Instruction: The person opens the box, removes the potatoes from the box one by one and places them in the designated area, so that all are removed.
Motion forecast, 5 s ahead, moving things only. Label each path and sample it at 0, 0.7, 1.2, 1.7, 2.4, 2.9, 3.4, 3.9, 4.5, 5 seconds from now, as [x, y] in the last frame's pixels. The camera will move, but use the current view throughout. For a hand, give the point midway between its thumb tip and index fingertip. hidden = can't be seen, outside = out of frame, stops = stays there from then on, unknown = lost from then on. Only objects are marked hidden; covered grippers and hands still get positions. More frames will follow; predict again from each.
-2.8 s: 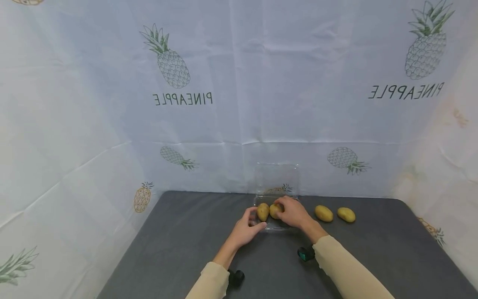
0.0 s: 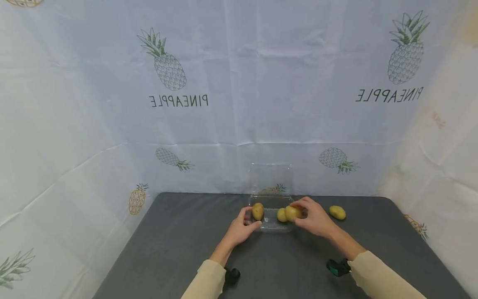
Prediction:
large yellow potato: [294, 213] [310, 214] [322, 216] [338, 213] [354, 211] [357, 213] stops
right hand: [292, 215] [310, 216] [322, 217] [339, 214] [355, 211] [360, 214] [359, 215] [352, 210] [331, 208] [314, 209]

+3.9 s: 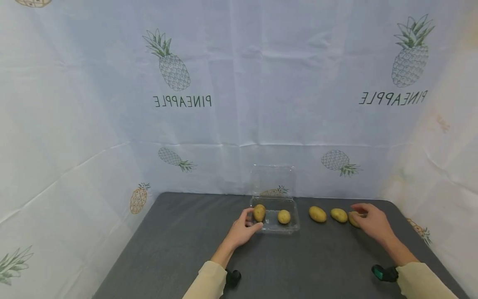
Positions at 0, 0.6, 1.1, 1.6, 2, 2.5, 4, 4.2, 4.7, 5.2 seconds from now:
right hand: [354, 213] [333, 210] [316, 211] [300, 210] [291, 210] [280, 210] [258, 213] stops

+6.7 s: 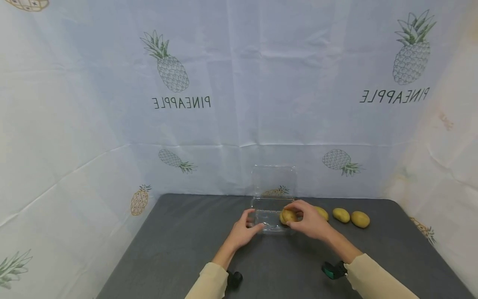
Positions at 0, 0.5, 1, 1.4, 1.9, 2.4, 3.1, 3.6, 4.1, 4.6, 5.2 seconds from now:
brownish oval potato: [288, 217] [304, 220] [320, 227] [326, 231] [328, 232] [328, 231] hidden hidden hidden hidden hidden
right hand: [286, 219] [301, 224] [317, 229] [323, 233] [324, 236] [324, 233] [308, 221] [297, 219] [292, 221] [288, 220] [285, 220]

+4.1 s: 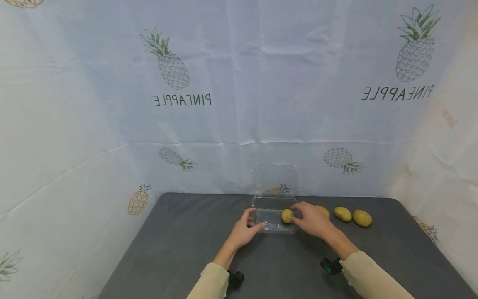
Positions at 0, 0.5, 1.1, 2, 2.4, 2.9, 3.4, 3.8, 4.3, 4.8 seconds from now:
small round yellow potato: [288, 216] [288, 216] [285, 215] [287, 214] [289, 212] [294, 212] [304, 214] [316, 217] [331, 222] [343, 227]
right hand: [292, 218] [288, 217] [285, 217] [285, 215] [287, 214] [292, 214] [302, 216] [315, 219] [330, 223] [342, 228]

